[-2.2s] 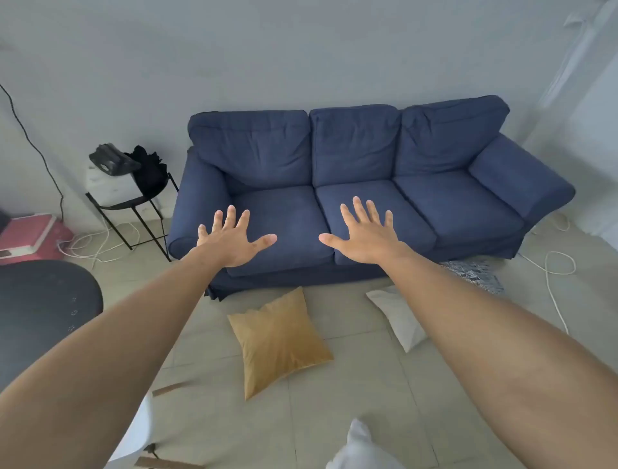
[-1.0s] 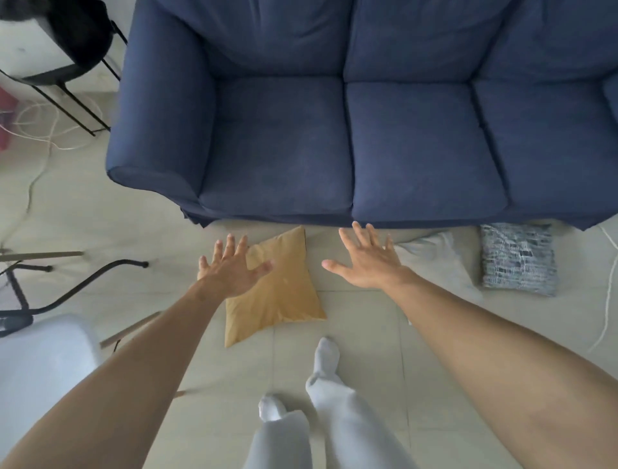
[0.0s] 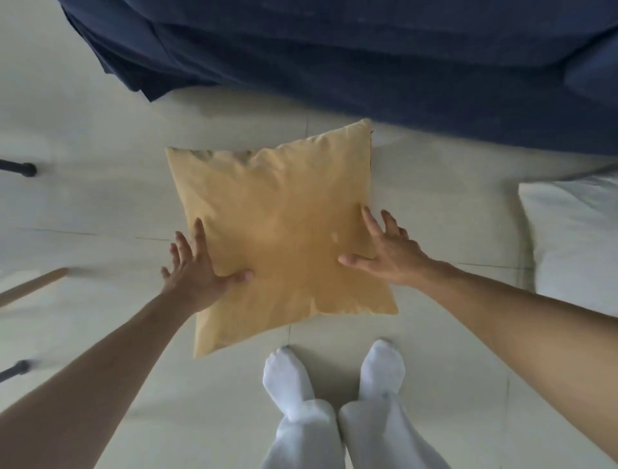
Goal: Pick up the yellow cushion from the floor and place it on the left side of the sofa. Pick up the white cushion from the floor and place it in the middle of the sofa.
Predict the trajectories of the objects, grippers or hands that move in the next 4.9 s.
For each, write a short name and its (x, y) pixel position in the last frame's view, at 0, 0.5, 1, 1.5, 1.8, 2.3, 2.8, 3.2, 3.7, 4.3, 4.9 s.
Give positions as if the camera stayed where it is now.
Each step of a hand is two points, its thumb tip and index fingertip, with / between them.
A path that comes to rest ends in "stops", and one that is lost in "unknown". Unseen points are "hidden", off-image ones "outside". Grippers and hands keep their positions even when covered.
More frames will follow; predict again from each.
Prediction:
yellow cushion: (282, 235) (289, 242) (325, 300) (453, 294) (554, 115) outside outside outside outside stops
left hand: (258, 273)/(197, 219) (264, 292)/(215, 224) (297, 389)/(225, 264) outside/(412, 138) unknown
right hand: (338, 258)/(363, 206) (325, 272)/(346, 208) (409, 366)/(432, 258) outside unknown

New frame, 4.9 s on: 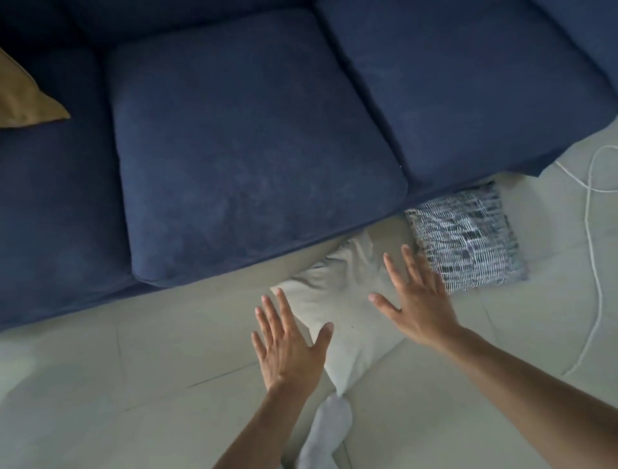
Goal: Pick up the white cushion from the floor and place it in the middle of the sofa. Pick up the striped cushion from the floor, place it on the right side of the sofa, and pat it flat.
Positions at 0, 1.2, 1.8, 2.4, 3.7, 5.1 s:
white cushion: (343, 309) (345, 334) (321, 368) (262, 212) outside (260, 23)
left hand: (328, 318)/(271, 289) (332, 358)/(294, 318) (300, 414)/(238, 345) (222, 259)/(120, 163) outside (532, 189)/(501, 142)
right hand: (372, 292)/(389, 250) (361, 344)/(366, 297) (353, 390)/(355, 305) (299, 224)/(307, 119) outside (560, 180)/(563, 149)

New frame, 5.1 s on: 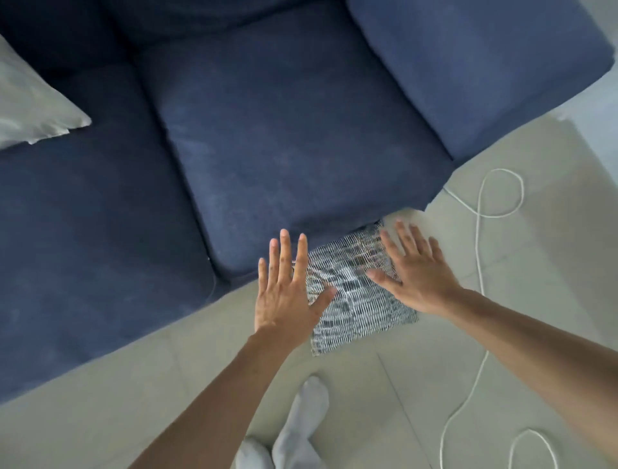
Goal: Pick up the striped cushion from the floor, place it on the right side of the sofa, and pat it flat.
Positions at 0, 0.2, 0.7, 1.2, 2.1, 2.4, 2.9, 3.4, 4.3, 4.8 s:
black and white striped cushion: (355, 288) (355, 288) (355, 288) (349, 293) (360, 340) (375, 342) (350, 219) (283, 30) outside outside
left hand: (336, 284)/(300, 235) (353, 312)/(327, 271) (344, 314)/(317, 281) (337, 313)/(312, 273) (321, 358)/(294, 292) (327, 363)/(293, 281) (292, 245)/(244, 138) (221, 70)/outside (187, 1)/outside outside
right hand: (369, 268)/(384, 224) (385, 291)/(399, 252) (371, 299)/(381, 270) (361, 303)/(377, 261) (388, 349)/(410, 278) (409, 346)/(434, 262) (406, 221)/(435, 134) (334, 24)/outside outside outside

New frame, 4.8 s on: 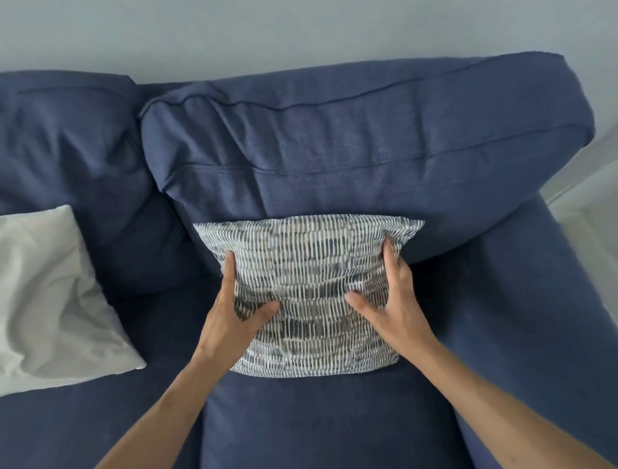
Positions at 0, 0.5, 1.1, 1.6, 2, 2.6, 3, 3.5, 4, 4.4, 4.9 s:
black and white striped cushion: (311, 293) (313, 287) (316, 285) (316, 285) (316, 285) (316, 285) (316, 285) (316, 285) (316, 285) (317, 283) (321, 279)
left hand: (279, 301)/(223, 247) (274, 304)/(225, 249) (269, 257)/(250, 217) (314, 260)/(303, 224) (253, 252)/(228, 221) (241, 285)/(209, 267) (280, 310)/(247, 294) (303, 279)/(290, 243) (232, 243)/(225, 228) (229, 211)/(231, 211) (311, 265)/(310, 227)
right hand: (345, 293)/(389, 238) (357, 277)/(397, 226) (355, 255)/(372, 211) (325, 257)/(329, 219) (367, 245)/(388, 212) (366, 283)/(391, 253) (326, 314)/(347, 283) (317, 270)/(327, 234) (369, 237)/(369, 215) (385, 220)/(380, 214) (317, 272)/(318, 232)

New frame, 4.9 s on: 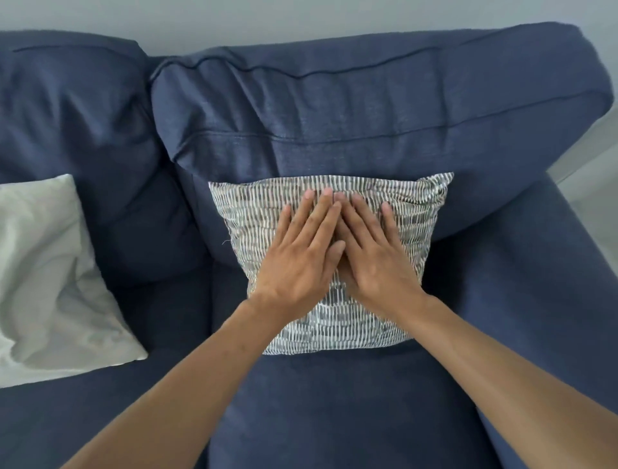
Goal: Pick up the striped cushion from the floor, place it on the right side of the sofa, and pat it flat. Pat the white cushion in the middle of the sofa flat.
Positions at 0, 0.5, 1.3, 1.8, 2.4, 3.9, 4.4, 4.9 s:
left hand: (334, 237)/(331, 200) (275, 218)/(248, 186) (189, 249)/(162, 220) outside outside outside outside outside
right hand: (338, 247)/(339, 205) (396, 219)/(422, 183) (339, 242)/(357, 201) (83, 326)/(141, 268) outside outside/(19, 245) (31, 304)/(66, 267) outside

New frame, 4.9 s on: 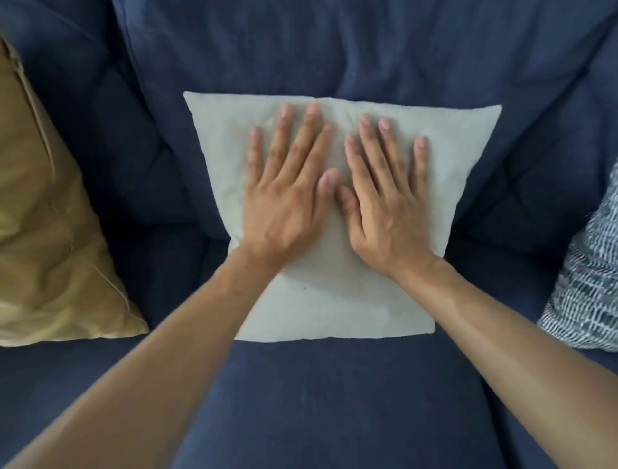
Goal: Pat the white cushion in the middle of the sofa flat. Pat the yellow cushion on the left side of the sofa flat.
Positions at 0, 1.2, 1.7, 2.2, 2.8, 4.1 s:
left hand: (325, 168)/(317, 127) (315, 125)/(317, 101) (284, 163)/(253, 116) (116, 175)/(86, 117) outside outside
right hand: (350, 180)/(362, 134) (406, 154)/(401, 104) (419, 165)/(434, 121) (322, 168)/(357, 124) outside outside

